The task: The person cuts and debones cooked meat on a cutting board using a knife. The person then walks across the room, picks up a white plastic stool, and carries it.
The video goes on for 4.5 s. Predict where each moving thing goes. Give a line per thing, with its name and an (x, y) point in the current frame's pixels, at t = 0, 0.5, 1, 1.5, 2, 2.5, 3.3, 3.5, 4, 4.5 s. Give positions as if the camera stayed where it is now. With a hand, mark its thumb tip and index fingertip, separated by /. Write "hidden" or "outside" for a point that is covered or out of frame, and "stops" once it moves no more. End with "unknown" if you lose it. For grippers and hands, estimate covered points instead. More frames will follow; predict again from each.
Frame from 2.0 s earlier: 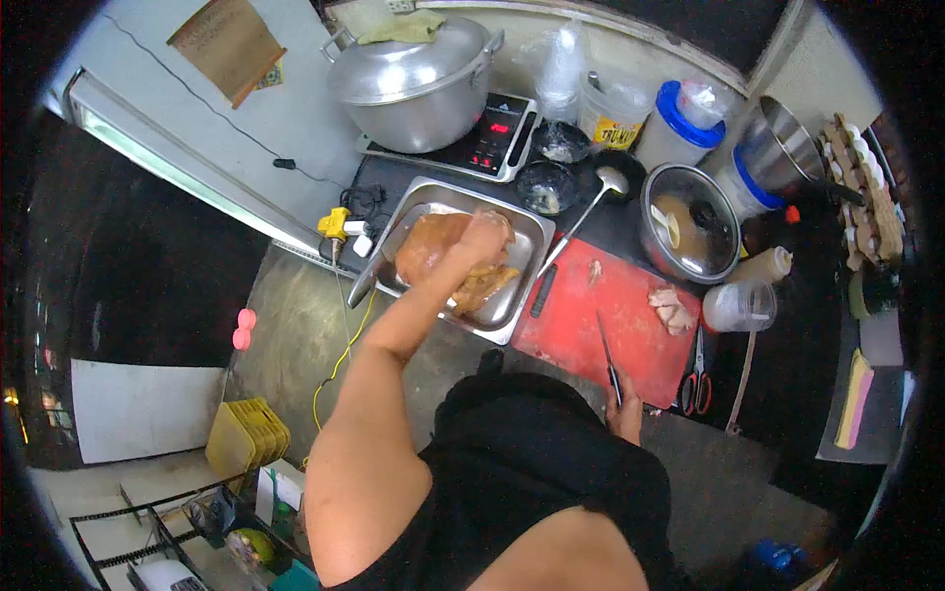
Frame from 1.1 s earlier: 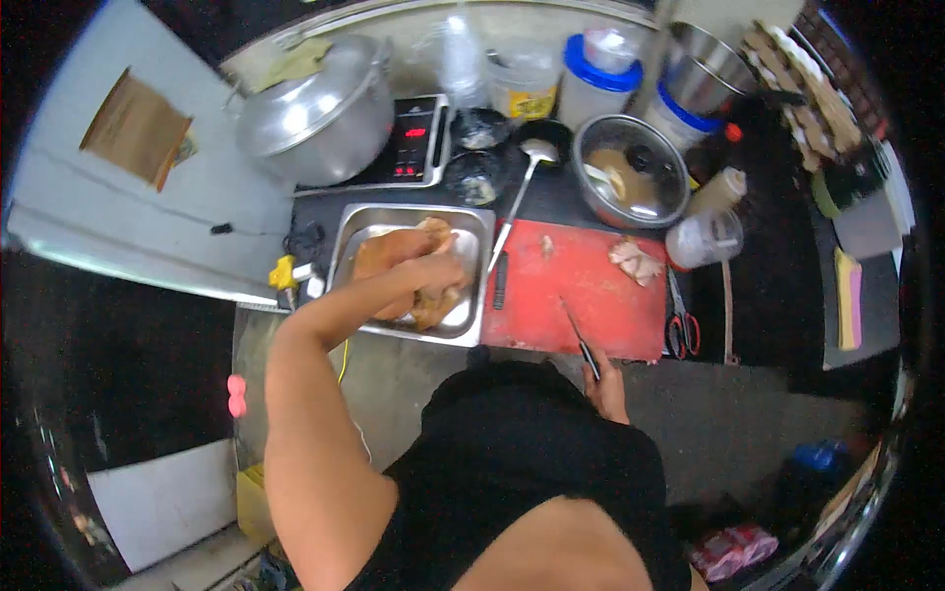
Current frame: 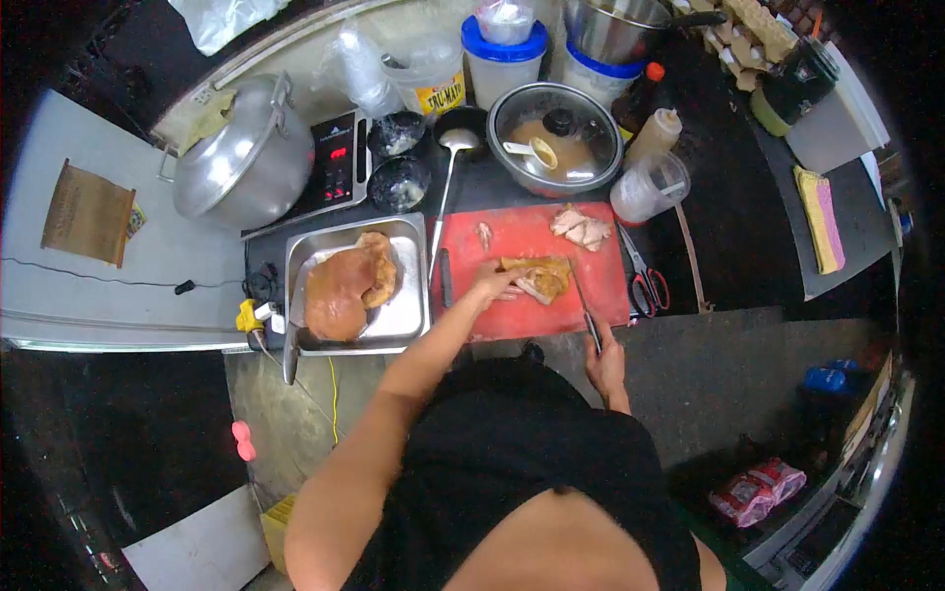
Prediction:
small kitchen knife: (585, 310) (550, 313) (549, 307) (547, 306) (551, 309) (548, 308) (530, 292) (540, 303) stops
left hand: (523, 271)/(519, 268) (487, 269)/(484, 259) (503, 283)/(502, 275) (504, 280)/(505, 273) (503, 278)/(505, 268) (502, 280)/(505, 271) (510, 284)/(506, 274) stops
right hand: (592, 338)/(594, 313) (564, 338)/(561, 316) (567, 331)/(561, 310) (568, 329)/(562, 309) (569, 334)/(564, 313) (566, 334)/(560, 313) (546, 314)/(539, 295) (557, 327)/(551, 309) (554, 319)/(547, 301) (554, 319)/(546, 299)

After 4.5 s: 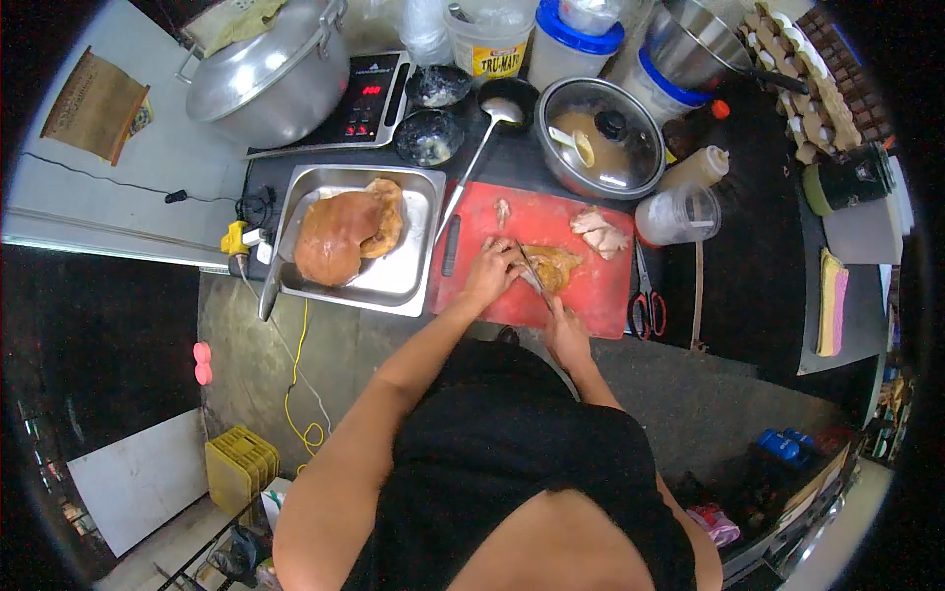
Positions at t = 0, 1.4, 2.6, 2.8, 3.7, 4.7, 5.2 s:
small kitchen knife: (542, 290) (543, 291) (601, 337) (608, 337) (597, 331) (616, 281) (616, 281)
golden-brown cooked meat piece: (552, 267) (560, 262) (585, 287) stops
pale strip of cooked meat: hidden (531, 275) (544, 249) (574, 233) (574, 229) (561, 237) (568, 247)
left hand: (521, 269)/(520, 259) (524, 273)/(523, 261) (534, 253)/(537, 242) (569, 235)/(575, 226) (559, 229)/(568, 217) (561, 235)/(572, 237) (559, 238)/(575, 239)
right hand: (552, 317)/(550, 295) (550, 320)/(549, 298) (601, 377)/(608, 355) (602, 375)/(612, 353) (599, 364)/(605, 342) (603, 278)/(605, 264) (586, 263)/(591, 255)

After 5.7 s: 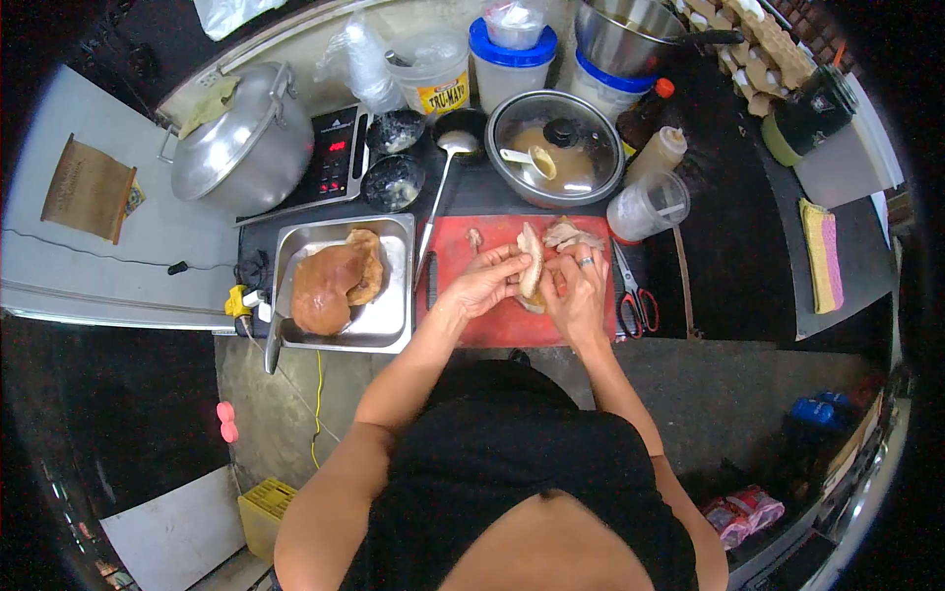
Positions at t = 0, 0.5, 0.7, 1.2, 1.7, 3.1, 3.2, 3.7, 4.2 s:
left hand: (525, 257)/(534, 250) (525, 254)/(539, 249) (525, 254)/(540, 249) (529, 258)/(540, 254) (531, 256)/(538, 251) (546, 270)/(544, 261) (547, 270)/(545, 261) (543, 264)/(542, 258) (544, 258)/(543, 254)

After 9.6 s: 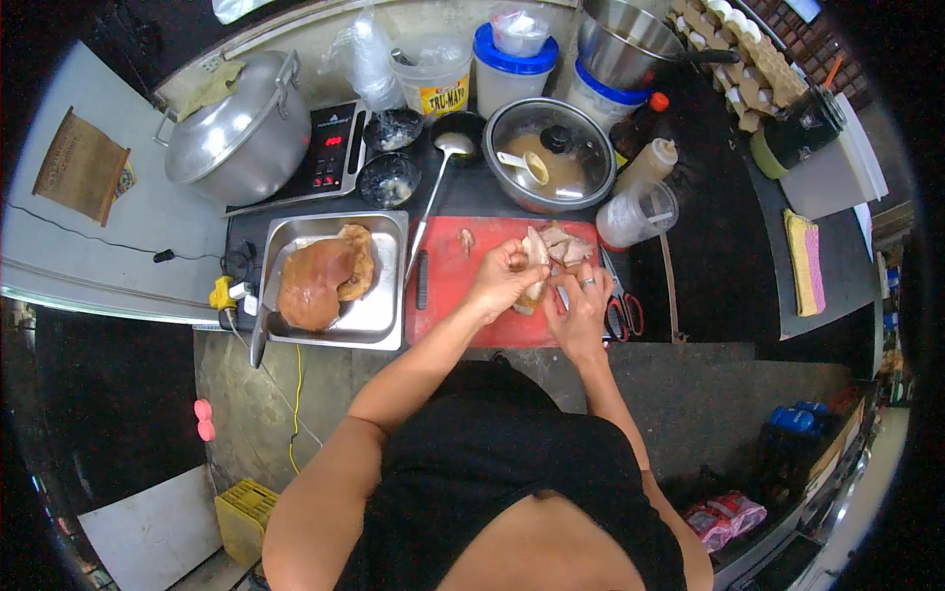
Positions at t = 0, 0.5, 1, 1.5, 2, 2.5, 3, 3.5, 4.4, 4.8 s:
left hand: (547, 269)/(542, 252) (541, 265)/(543, 254) (534, 272)/(537, 260) (544, 279)/(541, 260) (546, 282)/(550, 261) (541, 274)/(546, 256) (542, 285)/(548, 268) stops
right hand: (553, 290)/(557, 283) (579, 294)/(586, 289) (582, 302)/(590, 290) (563, 280)/(569, 276) (564, 279)/(570, 276) (562, 280)/(569, 276) (565, 278)/(572, 272) (564, 277)/(572, 273) (564, 278)/(571, 272) (582, 276)/(587, 272)

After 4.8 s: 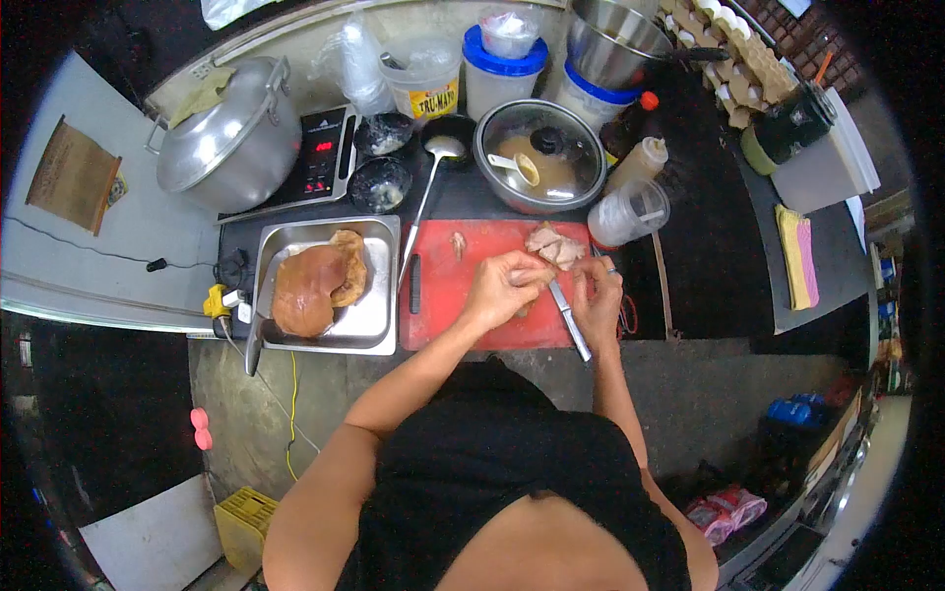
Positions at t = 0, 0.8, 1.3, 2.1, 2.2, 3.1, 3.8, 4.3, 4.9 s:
small kitchen knife: (567, 313) (569, 287) (558, 284) stops
right hand: (575, 277)/(580, 272) (564, 302)/(571, 279) (556, 297)/(555, 273) (551, 295)/(553, 270) (556, 293)/(557, 269) (549, 295)/(551, 269) (547, 296)/(549, 270) (553, 294)/(555, 271) (555, 292)/(556, 269)

